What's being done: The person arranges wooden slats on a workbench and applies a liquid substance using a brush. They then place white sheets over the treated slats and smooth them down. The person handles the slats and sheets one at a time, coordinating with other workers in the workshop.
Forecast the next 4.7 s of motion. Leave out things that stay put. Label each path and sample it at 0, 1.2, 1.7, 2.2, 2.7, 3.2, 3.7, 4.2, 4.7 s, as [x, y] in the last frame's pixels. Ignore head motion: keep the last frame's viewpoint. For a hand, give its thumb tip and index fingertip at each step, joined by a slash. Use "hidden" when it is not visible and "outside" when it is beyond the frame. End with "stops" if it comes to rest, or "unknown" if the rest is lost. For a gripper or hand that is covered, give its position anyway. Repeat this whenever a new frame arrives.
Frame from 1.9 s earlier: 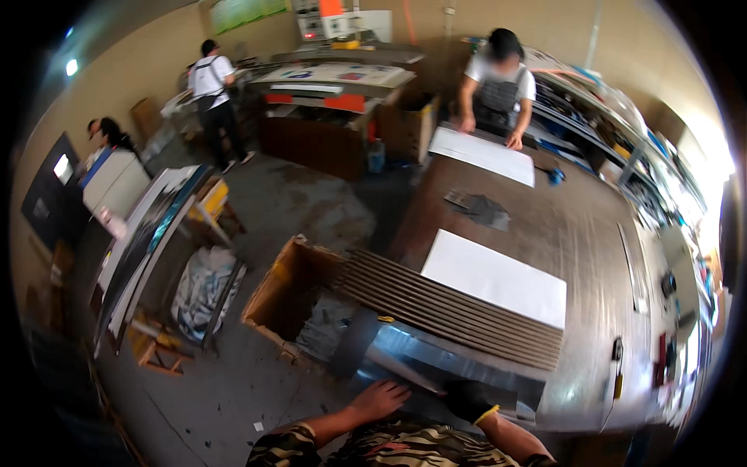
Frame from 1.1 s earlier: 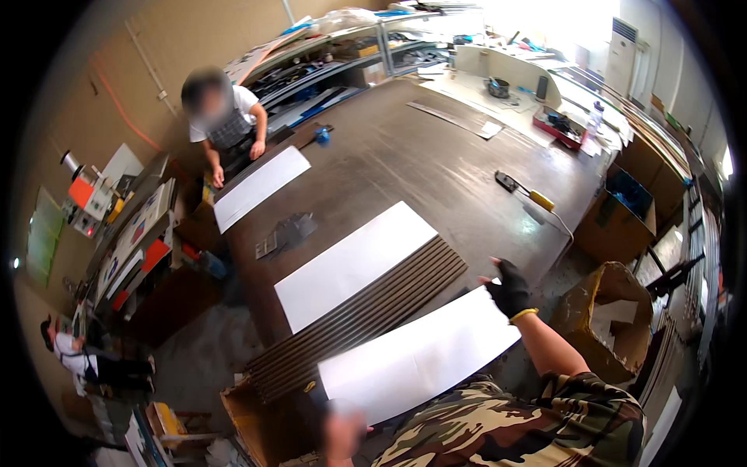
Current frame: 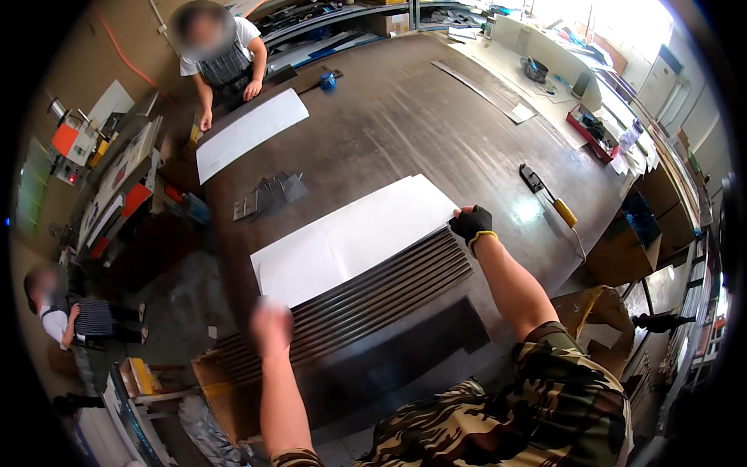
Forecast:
white sheet with dark glossy back: [391, 362] [391, 362] [391, 362] [391, 362] [391, 362] [391, 362] [386, 365] [385, 371] [346, 395]
left hand: [274, 304]/[273, 311] [271, 320]/[265, 317] [272, 317]/[266, 318] [273, 318]/[268, 319] [271, 353]/[262, 358] [344, 438]/[339, 421] [340, 426]/[336, 423] [342, 411]/[337, 409] [353, 418]/[347, 398]
right hand: [453, 214]/[459, 216] [455, 228]/[459, 230] [457, 228]/[460, 231] [456, 229]/[460, 231] [473, 234]/[482, 228] [418, 398]/[403, 372] [403, 414]/[393, 396] [389, 396]/[391, 387] [388, 404]/[389, 389]

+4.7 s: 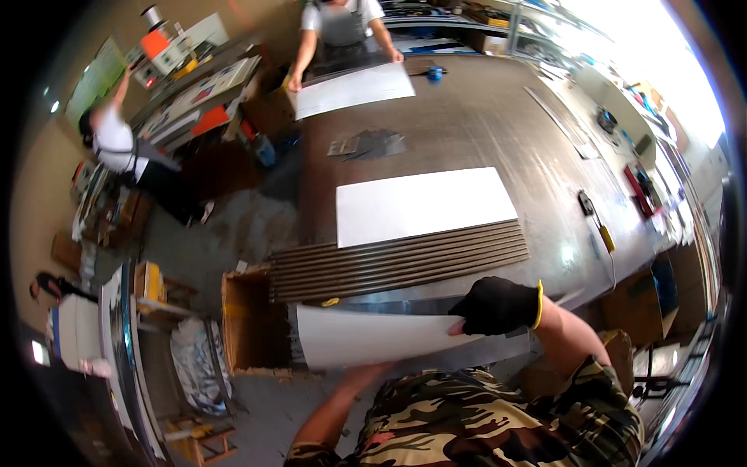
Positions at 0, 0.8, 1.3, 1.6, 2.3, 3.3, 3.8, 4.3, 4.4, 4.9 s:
white sheet with dark glossy back: [391, 334] [453, 318] [446, 286] [429, 209] stops
left hand: [386, 363]/[386, 343] [369, 336]/[369, 328] [337, 336]/[339, 317] [338, 269]/[334, 262] [323, 253]/[320, 249] [333, 258]/[326, 254] [332, 259]/[326, 256] [367, 258]/[354, 249] [411, 263]/[404, 253] [377, 366]/[367, 339]
right hand: [454, 327]/[453, 319] [548, 334]/[559, 330] [562, 305]/[561, 306] [538, 223]/[542, 225] [520, 235]/[517, 230] [516, 229]/[517, 233] [515, 231]/[518, 234] [494, 234]/[503, 225] [445, 247]/[449, 230] [510, 279]/[514, 264]

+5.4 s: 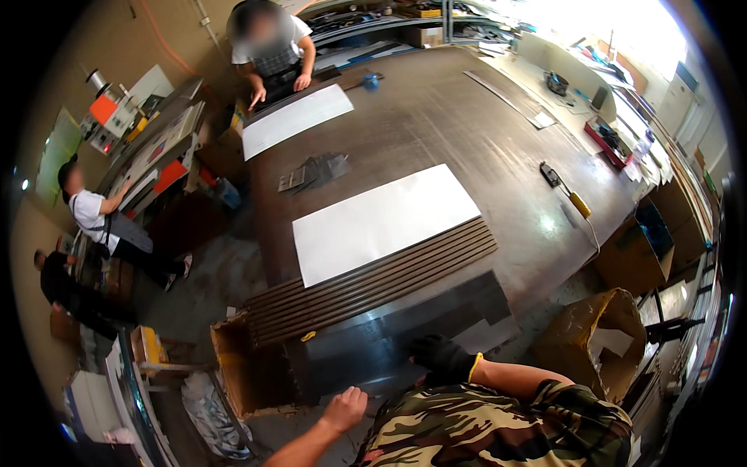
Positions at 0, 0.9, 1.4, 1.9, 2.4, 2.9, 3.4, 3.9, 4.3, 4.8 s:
white sheet with dark glossy back: [403, 339] [403, 348] [395, 357] [435, 330] [398, 221] [390, 231] [385, 230] stops
left hand: [360, 402]/[358, 400] [391, 396]/[388, 383] [317, 377]/[337, 368] [350, 375]/[350, 370] [301, 307]/[292, 297] [306, 289]/[302, 283] [302, 296]/[297, 290] [305, 297]/[296, 291] [308, 296]/[298, 291] [340, 287]/[329, 278]
right hand: [420, 381]/[415, 361] [413, 360]/[413, 355] [458, 316]/[455, 308] [537, 321]/[543, 318] [522, 223]/[519, 217] [489, 221]/[487, 218] [486, 229]/[483, 226] [482, 224]/[484, 225] [483, 223]/[485, 225] [443, 238]/[444, 219]

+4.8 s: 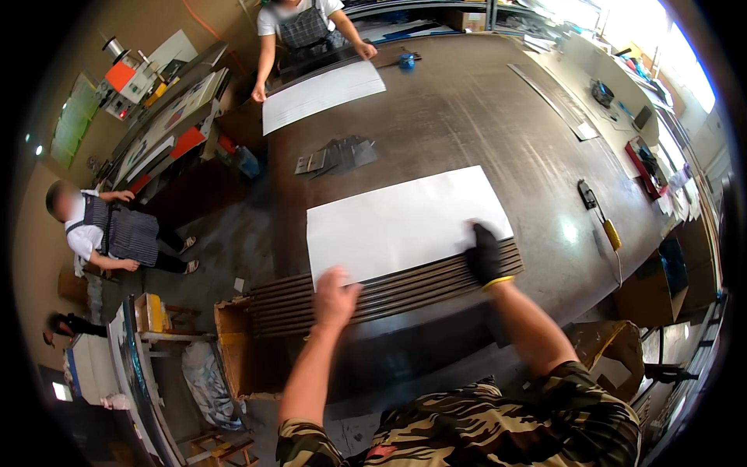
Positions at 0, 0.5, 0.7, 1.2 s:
left hand: [352, 287]/[341, 276] [358, 410]/[350, 383] [355, 414]/[356, 398] [363, 393]/[355, 388]
right hand: [468, 249]/[472, 228] [493, 310]/[498, 291] [454, 373]/[455, 351] [410, 394]/[411, 379]

